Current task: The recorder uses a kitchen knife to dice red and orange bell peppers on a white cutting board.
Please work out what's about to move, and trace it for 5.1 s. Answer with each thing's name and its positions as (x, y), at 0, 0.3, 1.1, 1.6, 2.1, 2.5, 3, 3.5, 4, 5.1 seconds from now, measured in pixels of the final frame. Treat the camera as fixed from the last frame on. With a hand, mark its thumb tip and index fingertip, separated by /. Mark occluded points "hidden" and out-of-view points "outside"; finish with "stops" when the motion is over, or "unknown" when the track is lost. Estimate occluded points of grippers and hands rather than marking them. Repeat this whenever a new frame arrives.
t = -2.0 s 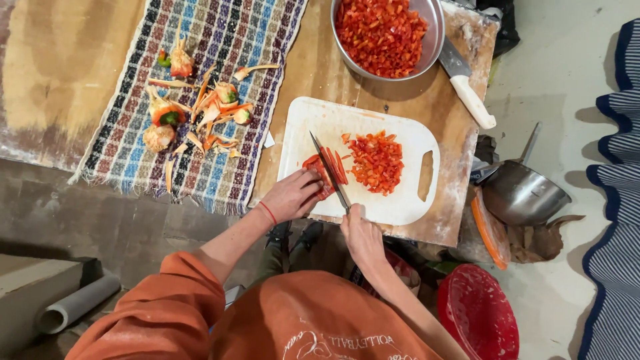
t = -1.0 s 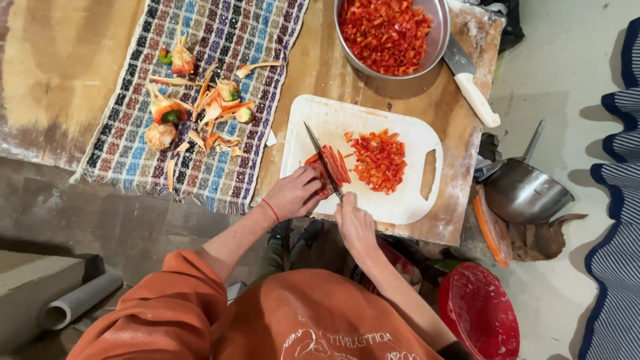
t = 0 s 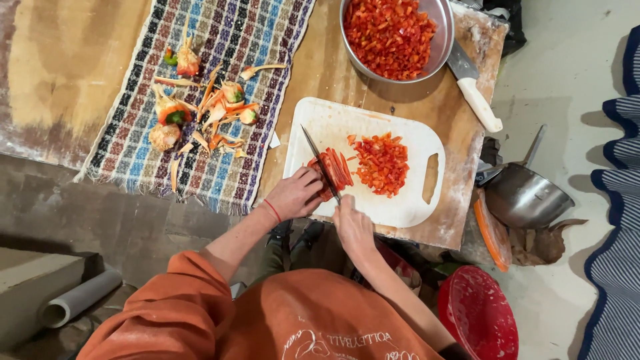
dark-bladed kitchen knife: (326, 174) (329, 175) (322, 176) (327, 188) (321, 176) (383, 186) (379, 192) (371, 192) (369, 190) (367, 187)
left hand: (320, 202)/(318, 190) (321, 199)/(318, 188) (315, 193)/(316, 187) (307, 192)/(315, 185) (307, 192)/(314, 185) (319, 183)/(352, 166) (320, 191)/(351, 161) (325, 186)/(338, 160) (327, 176)/(327, 149) (326, 176)/(329, 149)
right hand: (336, 208)/(347, 206) (342, 211)/(352, 209) (333, 208)/(344, 205) (341, 224)/(351, 220) (334, 208)/(345, 202) (387, 224)/(397, 221) (384, 233)/(394, 226) (377, 231)/(389, 226) (376, 226)/(386, 224) (376, 221)/(384, 218)

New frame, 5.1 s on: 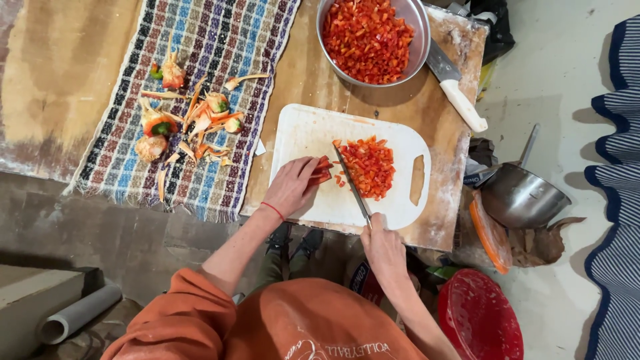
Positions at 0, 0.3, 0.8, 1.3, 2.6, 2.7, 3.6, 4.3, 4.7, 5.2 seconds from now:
dark-bladed kitchen knife: (357, 194) (351, 192) (347, 191) (336, 185) (331, 183) (329, 180) (317, 167) (319, 177) stops
left hand: (315, 185)/(317, 158) (314, 185)/(315, 160) (314, 186)/(314, 165) (310, 183)/(311, 170) (310, 185)/(307, 182) (310, 186)/(307, 183) (308, 186)/(306, 183) (308, 196)/(305, 183) (310, 194)/(305, 187) (308, 192)/(302, 187)
right hand: (367, 227)/(375, 224) (363, 228)/(371, 224) (359, 227)/(368, 223) (347, 221)/(356, 217) (343, 216)/(352, 213) (340, 212)/(350, 210) (329, 197)/(340, 194) (332, 210)/(342, 207) stops

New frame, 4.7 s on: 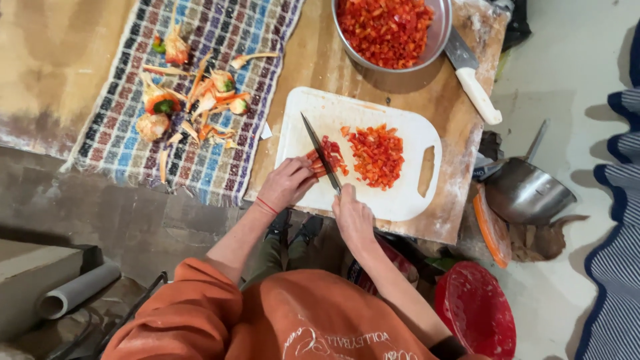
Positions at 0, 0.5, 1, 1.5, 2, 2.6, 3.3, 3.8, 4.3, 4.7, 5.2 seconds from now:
dark-bladed kitchen knife: (327, 165) (323, 163) (322, 169) (322, 167) (316, 164) (320, 173) (330, 171) (347, 173) (335, 165) (326, 157) (338, 175)
left hand: (316, 184)/(311, 177) (314, 182)/(307, 177) (314, 182)/(308, 176) (315, 185)/(309, 171) (312, 184)/(309, 174) (312, 182)/(308, 173) (322, 176)/(320, 164) (329, 171)/(328, 162) (326, 174)/(324, 160) stops
right hand: (336, 197)/(346, 195) (334, 198)/(346, 195) (334, 201)/(344, 198) (335, 205)/(344, 201) (326, 199)/(337, 196) (331, 209)/(342, 205) (340, 204)/(351, 202) (356, 205)/(367, 201) (344, 200)/(355, 197) (337, 190)/(347, 186) (347, 211)/(358, 208)

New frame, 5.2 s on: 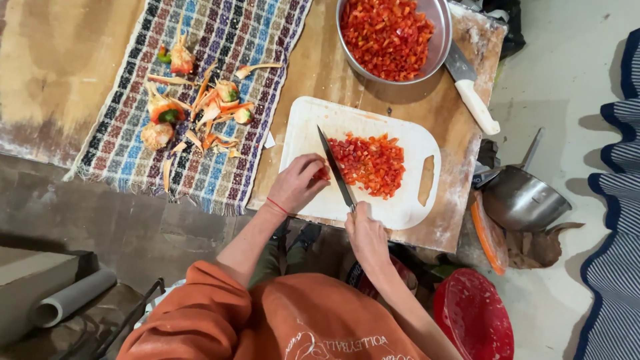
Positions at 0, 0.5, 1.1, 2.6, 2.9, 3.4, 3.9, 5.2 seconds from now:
dark-bladed kitchen knife: (340, 179) (325, 174) (337, 175) (322, 178) (318, 175) (342, 187) (353, 184) (338, 196)
left hand: (327, 183)/(323, 167) (320, 180)/(316, 171) (320, 179)/(316, 171) (313, 178)/(309, 172) (310, 179)/(308, 175) (315, 169)/(313, 167) (329, 188)/(323, 181) (323, 188)/(320, 183)
right hand: (349, 215)/(360, 213) (336, 207)/(346, 206) (345, 210)/(357, 207) (335, 213)/(345, 209) (329, 210)/(340, 205) (357, 222)/(367, 216) (368, 220)/(379, 216) (357, 228)/(366, 225)

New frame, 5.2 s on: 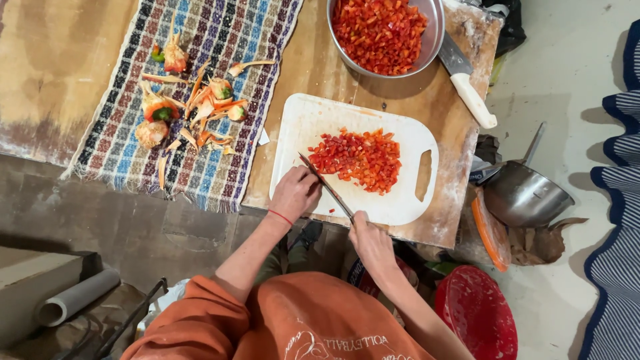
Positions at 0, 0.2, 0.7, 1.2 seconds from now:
dark-bladed kitchen knife: (334, 194) (333, 189) (366, 190) (371, 193)
left hand: (318, 186)/(315, 181) (317, 188)/(315, 183) (332, 204)/(339, 199) (378, 230)/(394, 200)
right hand: (353, 226)/(362, 223) (351, 219)/(362, 218) (382, 224)/(394, 219) (388, 224)/(403, 217)

